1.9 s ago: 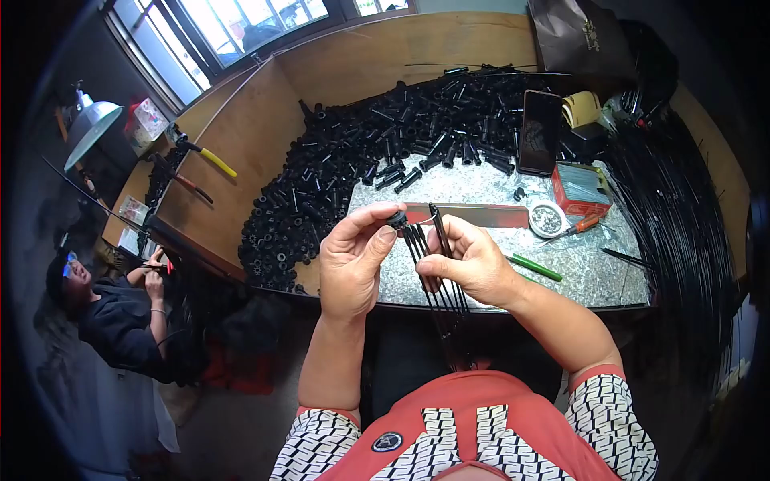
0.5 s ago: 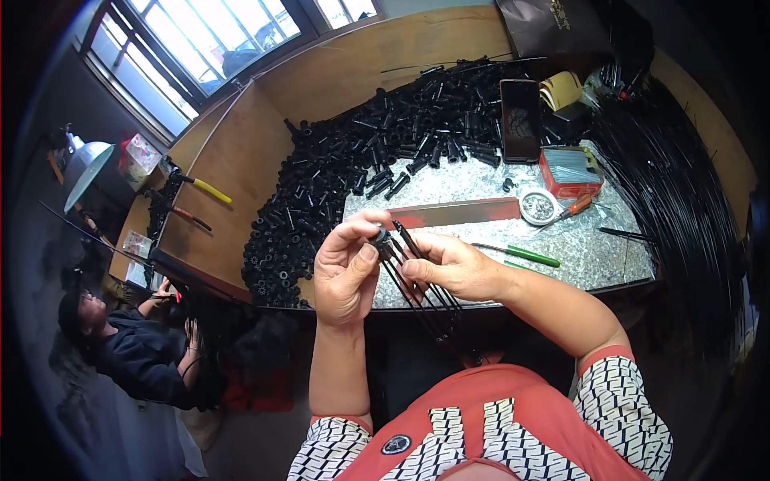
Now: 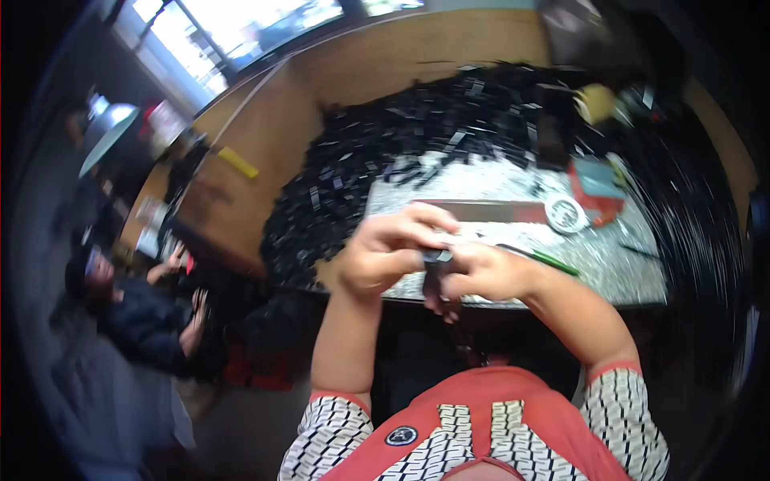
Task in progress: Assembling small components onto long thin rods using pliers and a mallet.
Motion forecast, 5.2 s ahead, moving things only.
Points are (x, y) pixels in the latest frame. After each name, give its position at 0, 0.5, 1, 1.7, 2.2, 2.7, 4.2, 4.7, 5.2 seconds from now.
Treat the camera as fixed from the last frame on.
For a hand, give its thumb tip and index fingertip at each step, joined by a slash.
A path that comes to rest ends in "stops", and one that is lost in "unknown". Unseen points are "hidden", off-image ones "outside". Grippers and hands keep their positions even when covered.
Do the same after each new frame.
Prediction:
black rod assembly with round plastic hub: (442, 286) (463, 255) (448, 272) (421, 271) (410, 273) (389, 278) (429, 297) (428, 300) (431, 314)
green-handled pliers: (538, 257) (538, 257) (538, 257) (538, 257) (538, 257) (538, 257) (503, 258) (501, 292) (495, 340)
left hand: (420, 266)/(439, 245) (465, 238)/(446, 214) (452, 261)/(434, 228) (426, 278)/(415, 254) (440, 280)/(419, 257) (405, 265)/(388, 247) (463, 315)/(433, 263) (475, 306)/(444, 283) (456, 343)/(455, 312)
right hand: (446, 295)/(431, 300) (456, 255)/(454, 249) (452, 268)/(445, 268) (429, 287)/(443, 294) (417, 287)/(439, 279) (446, 299)/(461, 283) (534, 249)/(528, 231) (539, 296)/(544, 287) (514, 376)/(512, 343)

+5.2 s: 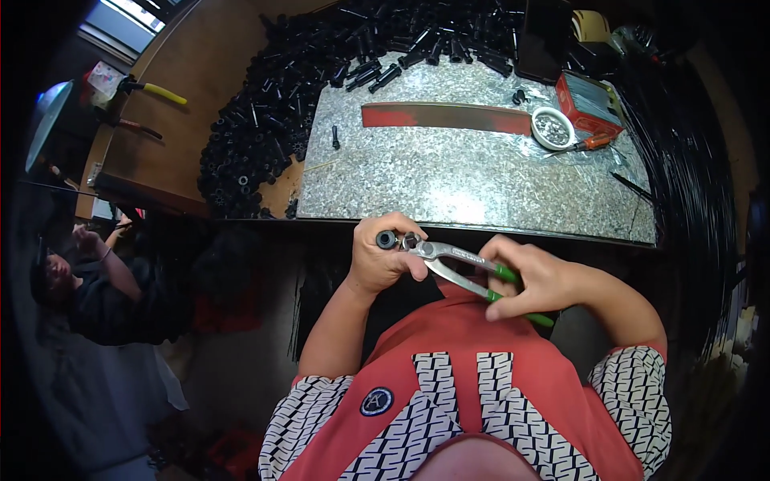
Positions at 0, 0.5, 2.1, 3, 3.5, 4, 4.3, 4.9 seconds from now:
black rod assembly with round plastic hub: (389, 240) (398, 239) (402, 261) (407, 254) (422, 243) (415, 243) (411, 245) (405, 248)
green-handled pliers: (472, 272) (474, 267) (538, 102) (526, 101) (495, 180) (453, 225) (451, 226) (452, 257)
left hand: (422, 279)/(420, 236) (433, 290)/(428, 238) (461, 292)/(415, 208) (464, 281)/(416, 201) (474, 272)/(428, 194) (458, 283)/(415, 195) (455, 282)/(409, 191) (459, 276)/(413, 194)
right hand: (495, 315)/(491, 273) (505, 311)/(498, 271) (561, 126)/(566, 118) (554, 120)/(564, 117) (472, 211)/(471, 210) (431, 244)/(433, 233) (429, 244)/(426, 237) (425, 260)/(427, 243)

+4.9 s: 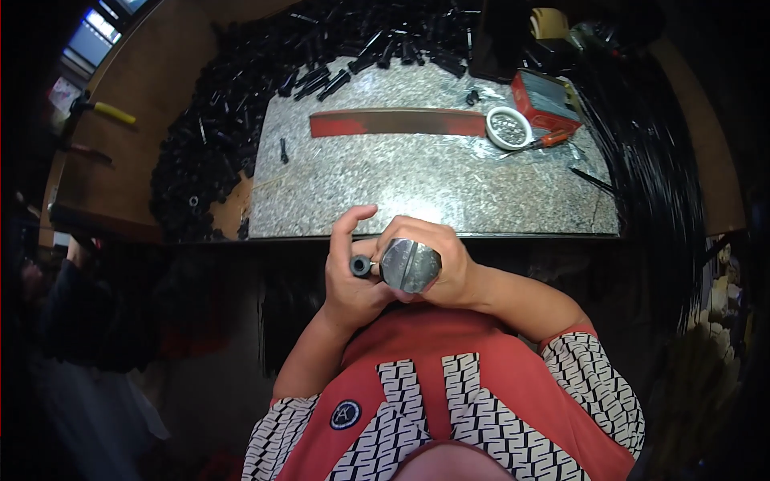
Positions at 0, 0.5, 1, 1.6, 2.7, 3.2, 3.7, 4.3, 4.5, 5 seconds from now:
black rod assembly with round plastic hub: (361, 266) (307, 266) (334, 259) (344, 257) (220, 275) hidden hidden hidden hidden hidden
green-handled pliers: (410, 267) (406, 248) (418, 259) (425, 262) (454, 213) (503, 182) stops
bunch of long thin black rods: hidden hidden hidden hidden hidden hidden hidden hidden (649, 182) (668, 161)
left hand: (420, 289)/(366, 208) (351, 296)/(316, 208) (401, 277)/(351, 215) (409, 281)/(359, 213) (188, 305)/(197, 235) unknown
right hand: (384, 276)/(384, 258) (446, 273)/(414, 224) (468, 264)/(428, 228) (473, 277)/(431, 231) (483, 247)/(473, 194) (590, 177)/(598, 159) (631, 200)/(630, 193) (640, 176)/(650, 184) (640, 176)/(652, 178) (672, 167)/(673, 167)

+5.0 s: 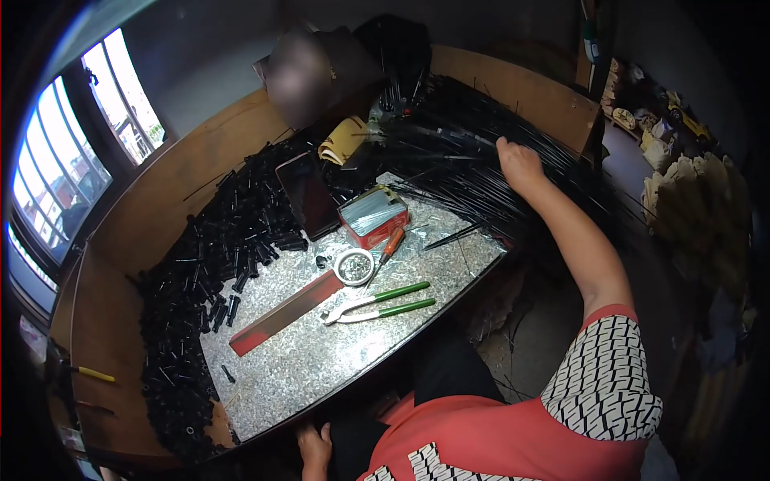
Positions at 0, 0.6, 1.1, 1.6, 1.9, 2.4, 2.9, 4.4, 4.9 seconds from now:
bunch of long thin black rods: (499, 153) (468, 82) (285, 197) (223, 321) (224, 335) (186, 363) (175, 338) (300, 364) (333, 358)
left hand: (328, 426)/(307, 416) (352, 423)/(339, 409) (241, 336)/(194, 311) (262, 334)/(164, 310) (236, 323)/(181, 314) (140, 327)/(136, 326) (163, 305)/(155, 297) (320, 398)/(317, 359) (362, 397)/(349, 357)
right hand: (506, 152)/(507, 151) (464, 101)/(479, 95) (319, 232)/(336, 207) (256, 344)/(258, 312) (259, 365)/(250, 332) (433, 323)/(420, 307) (335, 224)/(339, 227) (378, 395)/(387, 394) (397, 388)/(396, 378)

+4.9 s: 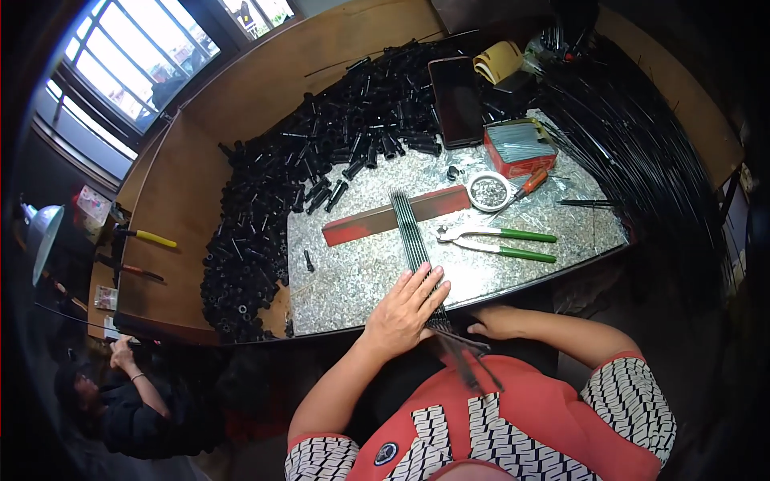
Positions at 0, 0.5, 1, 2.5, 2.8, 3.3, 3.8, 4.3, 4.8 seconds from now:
bunch of long thin black rods: (423, 277) (422, 271) (425, 264) (415, 263) (412, 263) (412, 262) stops
left hand: (440, 329)/(447, 283) (447, 325)/(444, 276) (444, 319)/(446, 275) (445, 328)/(438, 269) (442, 321)/(434, 269) unknown
right hand: (470, 330)/(471, 319) (449, 226)/(431, 220) (415, 181)/(392, 181) (537, 142)/(539, 139) (478, 161)/(460, 154) (431, 189)/(415, 180) (426, 189)/(416, 184) stops

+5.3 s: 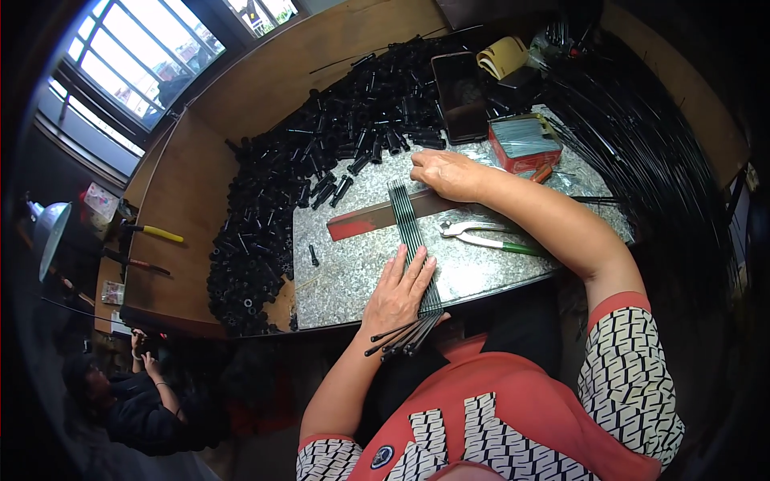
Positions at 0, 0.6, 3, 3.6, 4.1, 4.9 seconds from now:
right hand: (426, 181)/(424, 179) (456, 151)/(440, 141) (433, 180)/(433, 179) (431, 181)/(431, 178) (434, 179)/(429, 176) (421, 179)/(418, 176)

